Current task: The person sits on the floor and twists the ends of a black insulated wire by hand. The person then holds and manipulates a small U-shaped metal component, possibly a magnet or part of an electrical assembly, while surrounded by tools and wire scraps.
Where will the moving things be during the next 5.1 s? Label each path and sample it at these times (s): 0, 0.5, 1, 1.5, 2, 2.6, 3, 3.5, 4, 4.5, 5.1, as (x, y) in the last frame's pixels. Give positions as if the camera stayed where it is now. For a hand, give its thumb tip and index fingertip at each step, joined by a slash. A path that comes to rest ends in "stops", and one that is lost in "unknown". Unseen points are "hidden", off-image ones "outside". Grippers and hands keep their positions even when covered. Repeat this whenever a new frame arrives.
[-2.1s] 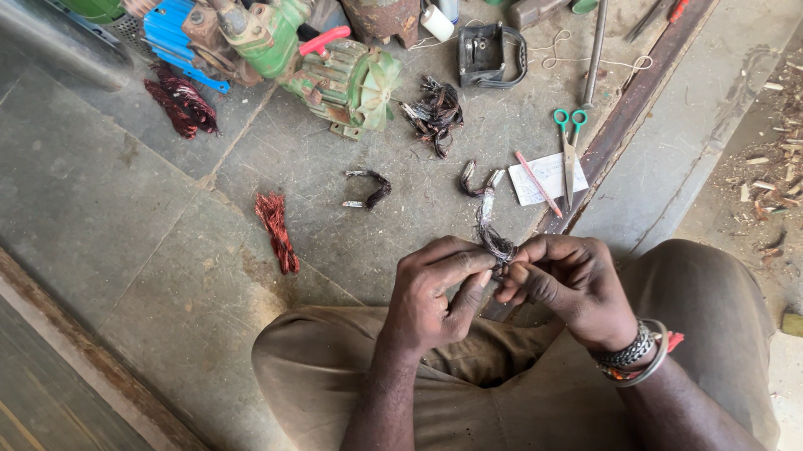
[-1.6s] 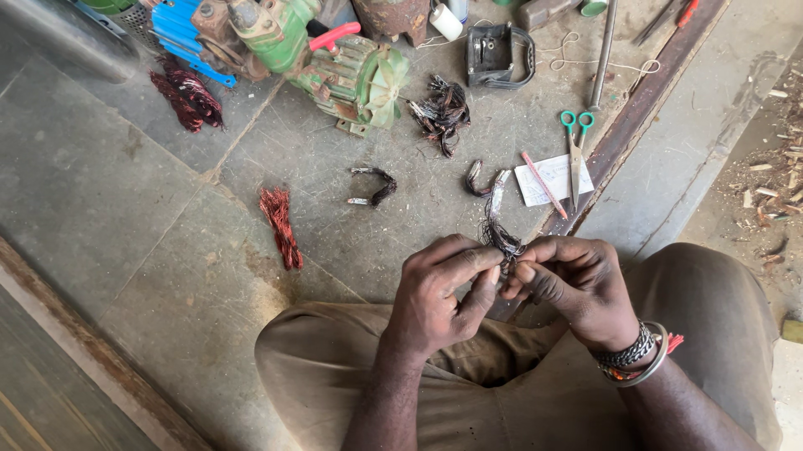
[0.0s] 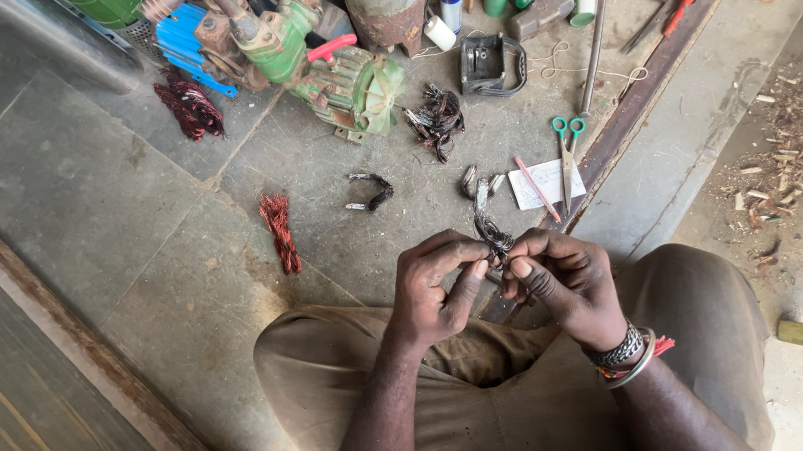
left hand: (483, 261)/(487, 254) (487, 268)/(489, 257) (490, 267)/(495, 257) (496, 273)/(502, 264) (483, 257)/(488, 249) (493, 263)/(496, 263) (481, 258)/(483, 263) (491, 276)/(493, 276) (485, 262)/(485, 267) (491, 273)/(491, 276) (489, 260)/(491, 259)
right hand: (522, 266)/(511, 258) (524, 270)/(512, 266) (520, 275)/(516, 272) (526, 262)/(532, 254) (520, 267)/(509, 256) (519, 266)/(521, 250) (528, 262)/(527, 248) (524, 275)/(516, 274) (511, 266)/(509, 254) (520, 260)/(523, 248) (515, 269)/(511, 253)

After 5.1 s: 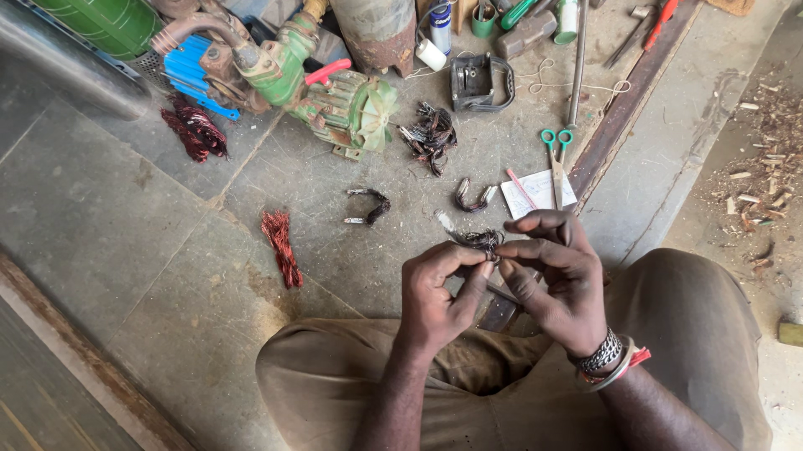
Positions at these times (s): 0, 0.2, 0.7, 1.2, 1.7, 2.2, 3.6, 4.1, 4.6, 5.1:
left hand: (483, 262)/(485, 261) (495, 269)/(496, 265) (492, 271)/(497, 267) (483, 263)/(486, 260) (493, 268)/(497, 264) (487, 266)/(489, 262) (481, 264)/(485, 262) (486, 266)/(489, 266) (485, 266)/(491, 269) (490, 268)/(496, 273)

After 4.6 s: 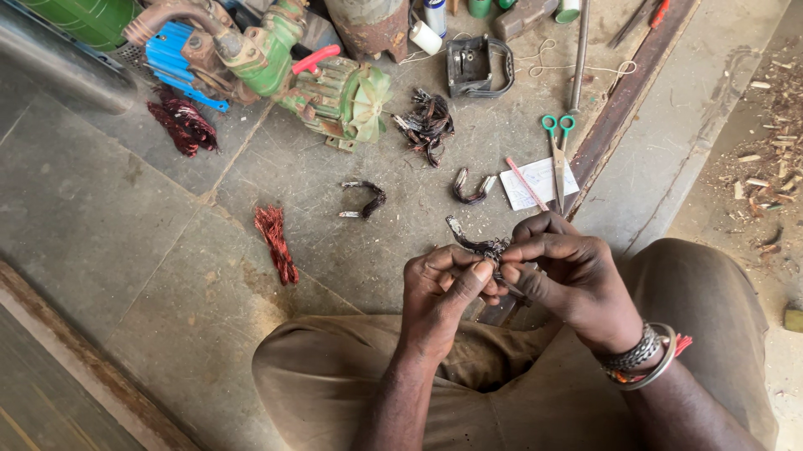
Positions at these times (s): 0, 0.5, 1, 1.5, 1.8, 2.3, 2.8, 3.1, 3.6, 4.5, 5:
left hand: (483, 266)/(490, 269) (489, 268)/(496, 272) (494, 269)/(499, 273) (485, 267)/(491, 271) (493, 271)/(496, 274) (500, 275)/(501, 276) (501, 277)/(497, 282) (500, 273)/(497, 282) (487, 266)/(488, 258) (502, 261)/(499, 261) (493, 263)/(492, 263)
right hand: (511, 278)/(503, 258) (513, 278)/(505, 264) (511, 277)/(508, 262) (514, 281)/(504, 262) (509, 276)/(507, 259) (520, 268)/(518, 258) (518, 264)/(518, 257) (516, 269)/(515, 257) (523, 263)/(526, 243) (517, 258)/(512, 250) (510, 258)/(504, 245)

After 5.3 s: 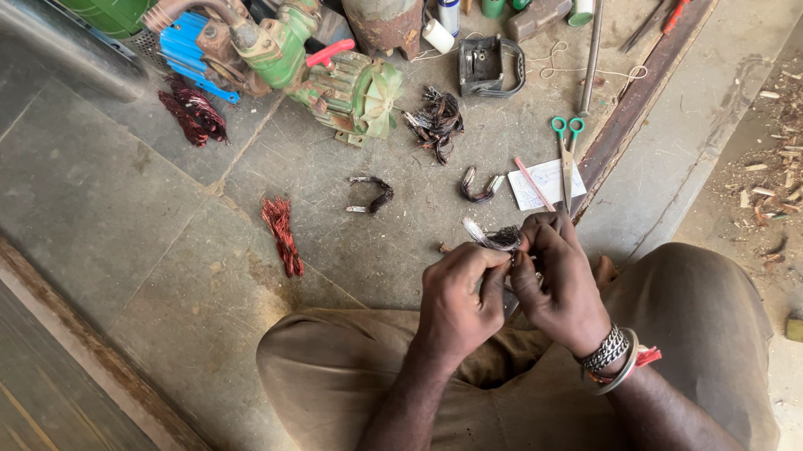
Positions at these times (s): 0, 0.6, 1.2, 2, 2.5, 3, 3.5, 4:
left hand: (502, 261)/(502, 264) (499, 256)/(499, 253) (501, 260)/(506, 255) (499, 265)/(500, 252) (505, 269)/(509, 250) (502, 268)/(507, 249) (496, 267)/(500, 246) (494, 265)/(495, 244)
right hand: (522, 259)/(522, 249) (515, 263)/(515, 248) (533, 257)/(538, 246) (528, 277)/(519, 256) (525, 281)/(520, 263) (518, 278)/(516, 260) (530, 270)/(529, 258) (526, 267)/(519, 262)

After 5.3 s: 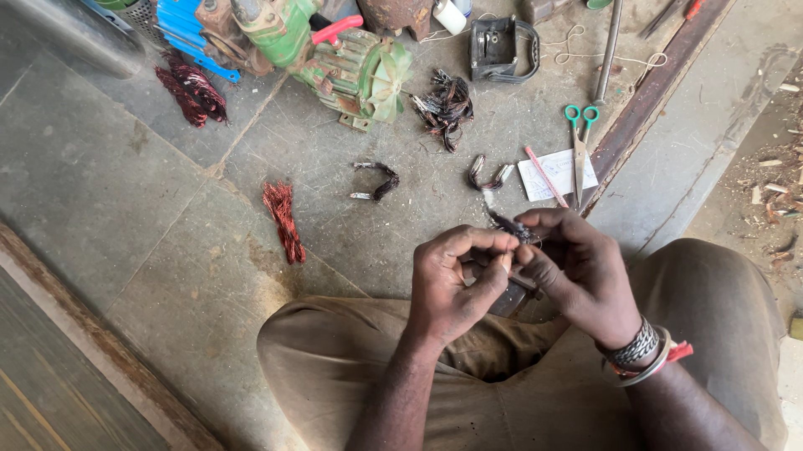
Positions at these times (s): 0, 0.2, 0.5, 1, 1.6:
dark wire coil bundle with white ends: (519, 232) (522, 237) (526, 239) (528, 248) (522, 243)
left hand: (502, 259)/(504, 243) (510, 263)/(511, 253) (517, 264)/(525, 253) (530, 275)/(534, 264) (507, 267)/(515, 265)
right hand: (524, 255)/(520, 220) (533, 252)/(531, 223) (539, 253)/(544, 232) (546, 260)/(557, 242) (535, 257)/(541, 239)

